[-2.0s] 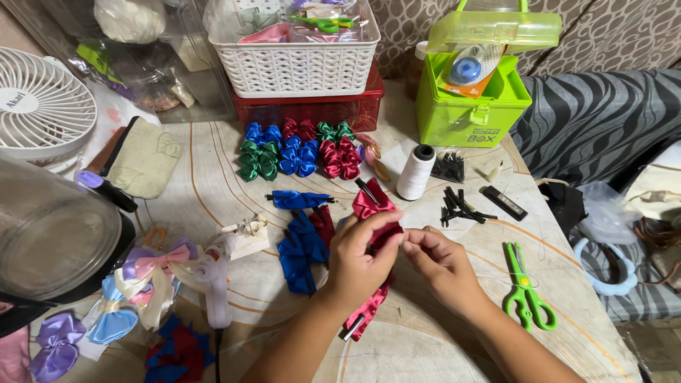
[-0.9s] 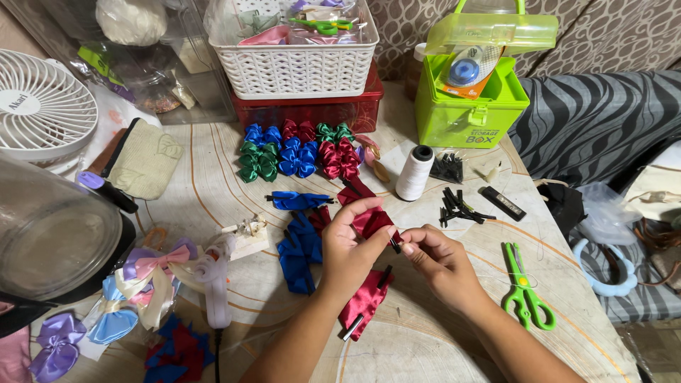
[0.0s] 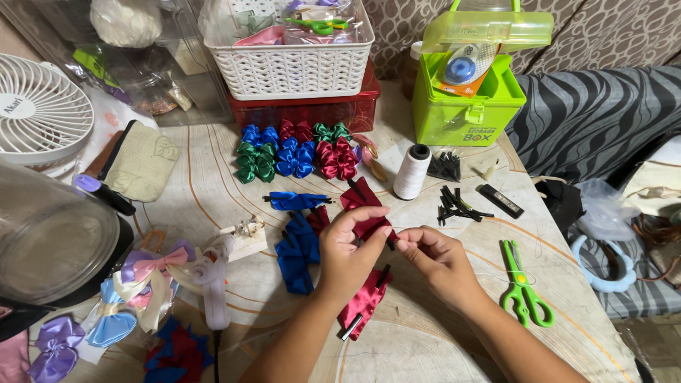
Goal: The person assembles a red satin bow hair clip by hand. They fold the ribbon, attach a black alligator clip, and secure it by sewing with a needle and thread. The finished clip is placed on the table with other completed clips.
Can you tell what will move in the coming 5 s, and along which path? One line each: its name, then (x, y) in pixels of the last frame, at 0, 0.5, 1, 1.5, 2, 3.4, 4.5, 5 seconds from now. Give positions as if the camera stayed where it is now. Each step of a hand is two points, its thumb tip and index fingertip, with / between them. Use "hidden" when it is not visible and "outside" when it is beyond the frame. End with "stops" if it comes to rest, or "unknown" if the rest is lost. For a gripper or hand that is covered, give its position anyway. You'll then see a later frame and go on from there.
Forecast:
folded red satin ribbon: (366, 212) (366, 211) (378, 214) (382, 217) (387, 219) (355, 208) (355, 209) (365, 215)
black alligator clip: (390, 244) (389, 243) hidden hidden hidden (385, 234) (405, 262) (414, 225)
left hand: (387, 230)/(385, 211) (386, 226)/(383, 210) (392, 235)/(397, 225) (394, 237)/(401, 229) (395, 238)/(407, 232) (375, 217)/(367, 197) (369, 215)/(363, 200) (381, 223)/(375, 208)
right hand: (404, 247)/(396, 241) (401, 247)/(395, 241) (402, 247)/(394, 234) (400, 246)/(392, 235) (402, 246)/(392, 240) (391, 251)/(386, 246) (421, 271)/(424, 272) (425, 252)/(437, 217)

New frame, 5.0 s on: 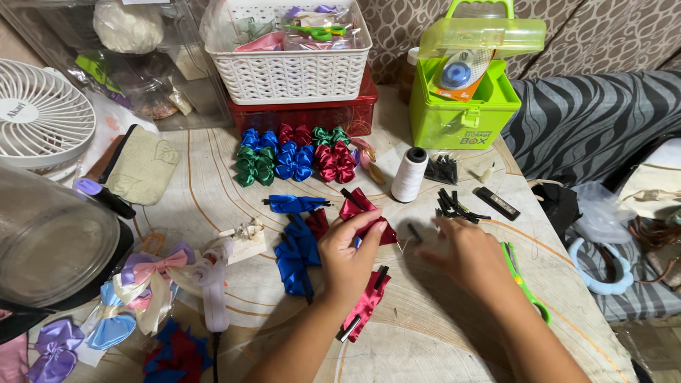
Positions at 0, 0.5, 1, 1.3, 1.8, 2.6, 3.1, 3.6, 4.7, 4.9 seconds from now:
left hand: (381, 225)/(376, 210) (385, 230)/(384, 216) (382, 226)/(378, 208) (381, 225)/(376, 205) (388, 228)/(383, 209) (383, 225)/(380, 209) (387, 234)/(393, 223) (386, 232)/(391, 220) (386, 228)/(384, 208) (387, 230)/(386, 209)
right hand: (425, 254)/(436, 220) (400, 253)/(393, 245) (404, 252)/(397, 245) (406, 253)/(397, 245) (406, 255)/(398, 249) (408, 252)/(400, 244) (408, 251)/(398, 243) (407, 246)/(397, 239) (405, 251)/(397, 244) (405, 250)/(395, 245)

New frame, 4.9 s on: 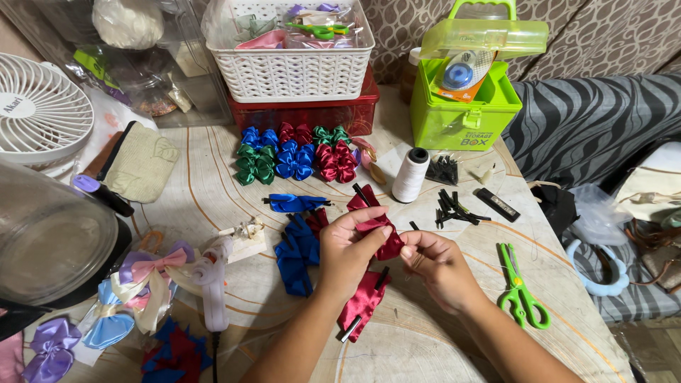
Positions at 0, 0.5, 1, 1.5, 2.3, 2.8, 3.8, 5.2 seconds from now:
left hand: (388, 230)/(386, 209) (394, 234)/(394, 216) (385, 227)/(387, 211) (388, 230)/(388, 213) (388, 234)/(397, 223) (390, 234)/(393, 219) stops
right hand: (405, 251)/(395, 245) (404, 248)/(397, 248) (408, 249)/(401, 242) (407, 246)/(397, 241) (404, 247)/(396, 242) (408, 244)/(398, 238) (406, 249)/(397, 244) (404, 245)/(405, 234)

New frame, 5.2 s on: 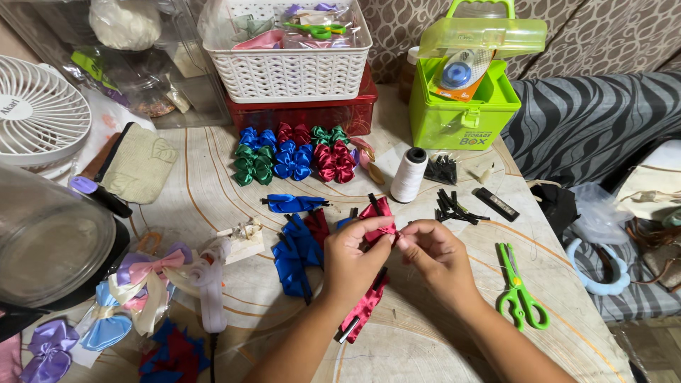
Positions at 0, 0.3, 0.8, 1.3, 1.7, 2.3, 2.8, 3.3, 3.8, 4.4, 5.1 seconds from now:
folded red satin ribbon: (379, 224) (384, 230) (376, 223) (389, 233) (412, 253) (389, 229) (370, 217) (362, 213) (356, 212) (362, 214) (386, 229)
sewing needle with white thread: hidden hidden (473, 177) hidden hidden hidden (397, 244) (403, 250) (400, 245) (398, 250) (410, 261)
left hand: (389, 235)/(390, 218) (392, 239)/(392, 220) (387, 233)/(387, 209) (400, 261)/(399, 217) (413, 286)/(427, 239) (406, 258)/(400, 210) (392, 239)/(378, 196) (387, 231)/(368, 192) (380, 226)/(356, 187) (384, 232)/(365, 189) (405, 256)/(398, 210)
right hand: (403, 245)/(404, 234) (434, 224)/(433, 224) (477, 200)/(479, 188) (468, 210)/(487, 169) (485, 204)/(509, 166) (457, 219)/(472, 191) (400, 268)/(401, 251) (413, 269)/(414, 265) (412, 267)/(415, 266) (426, 253)/(403, 257) (408, 253)/(389, 244)

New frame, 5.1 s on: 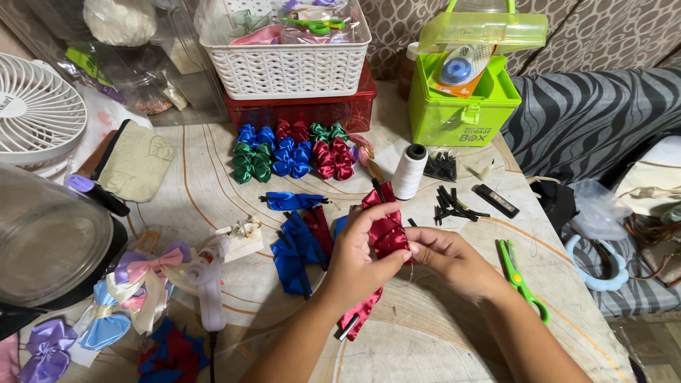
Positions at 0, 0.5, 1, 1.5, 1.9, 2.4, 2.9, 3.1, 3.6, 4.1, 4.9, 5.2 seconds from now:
folded red satin ribbon: (387, 226) (381, 222) (388, 221) (421, 266) (412, 269) (415, 258) (431, 251) (423, 250) (413, 255) (419, 246) (418, 252) (417, 254)
sewing needle with white thread: (411, 259) hidden hidden hidden hidden (406, 243) (412, 234) (415, 230) (418, 243) stops
left hand: (406, 253)/(400, 206) (398, 248)/(398, 215) (399, 246)/(400, 216) (409, 261)/(420, 223) (395, 242)/(405, 218) (391, 234)/(399, 214) (400, 243)/(402, 242) (394, 229)/(407, 228) (394, 231)/(406, 229) (399, 236)/(409, 234) (406, 244)/(417, 238) (407, 246)/(418, 239)
right hand: (409, 250)/(390, 241) (422, 249)/(415, 244) (473, 211)/(469, 213) (427, 260)/(425, 264) (419, 283)/(421, 286) (425, 253)/(419, 255) (449, 230)/(443, 230) (437, 238)/(429, 236) (429, 261)/(427, 250) (424, 262)/(423, 252) stops

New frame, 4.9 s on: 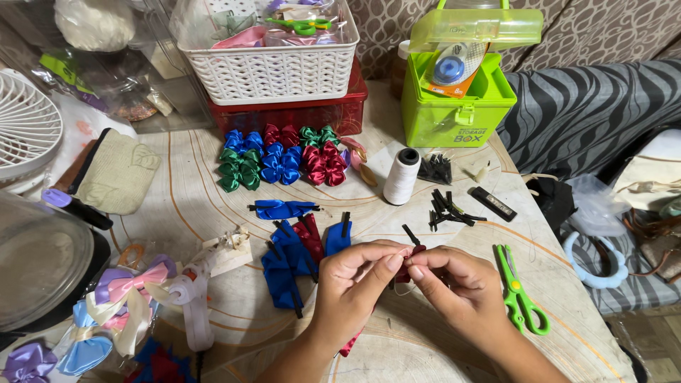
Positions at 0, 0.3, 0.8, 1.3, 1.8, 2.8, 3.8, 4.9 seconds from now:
left hand: (394, 260)/(405, 252) (395, 261)/(407, 254) (395, 262)/(406, 254) (395, 263)/(406, 255) (396, 264)/(407, 254) (395, 263)/(403, 255) (393, 264)/(395, 259) (396, 268)/(389, 248)

